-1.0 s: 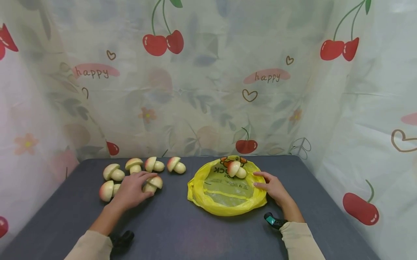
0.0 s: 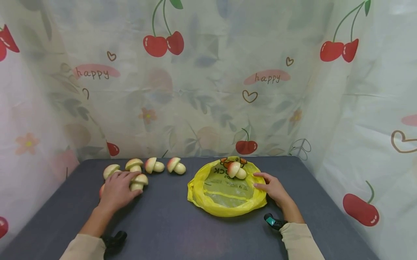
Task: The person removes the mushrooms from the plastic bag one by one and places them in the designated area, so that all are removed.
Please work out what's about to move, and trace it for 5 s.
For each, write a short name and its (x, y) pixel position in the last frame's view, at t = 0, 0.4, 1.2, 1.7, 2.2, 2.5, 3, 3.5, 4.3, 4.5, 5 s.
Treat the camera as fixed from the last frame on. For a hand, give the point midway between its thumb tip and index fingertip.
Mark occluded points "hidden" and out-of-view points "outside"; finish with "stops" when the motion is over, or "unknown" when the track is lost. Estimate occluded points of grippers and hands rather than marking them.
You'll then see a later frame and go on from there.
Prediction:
cream toy mushroom with red-tipped cap: (237, 170) (237, 170) (237, 170) (237, 170) (237, 170) (237, 170) (237, 170) (237, 170) (238, 174) (238, 175) (236, 184)
left hand: (144, 179) (143, 179) (150, 174) (164, 170) (180, 168) (190, 163) (212, 157) (234, 162) (238, 173) (238, 175) (240, 180)

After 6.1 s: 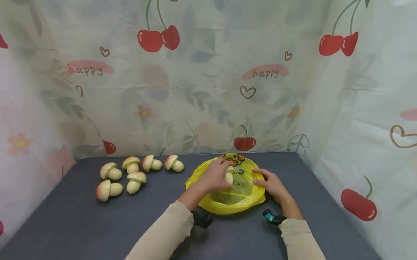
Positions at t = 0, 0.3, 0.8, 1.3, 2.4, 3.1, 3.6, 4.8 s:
cream toy mushroom with red-tipped cap: (228, 176) (221, 174) (207, 176) (192, 176) (167, 176) stops
left hand: (234, 174) (227, 172) (214, 174) (199, 175) (172, 174) stops

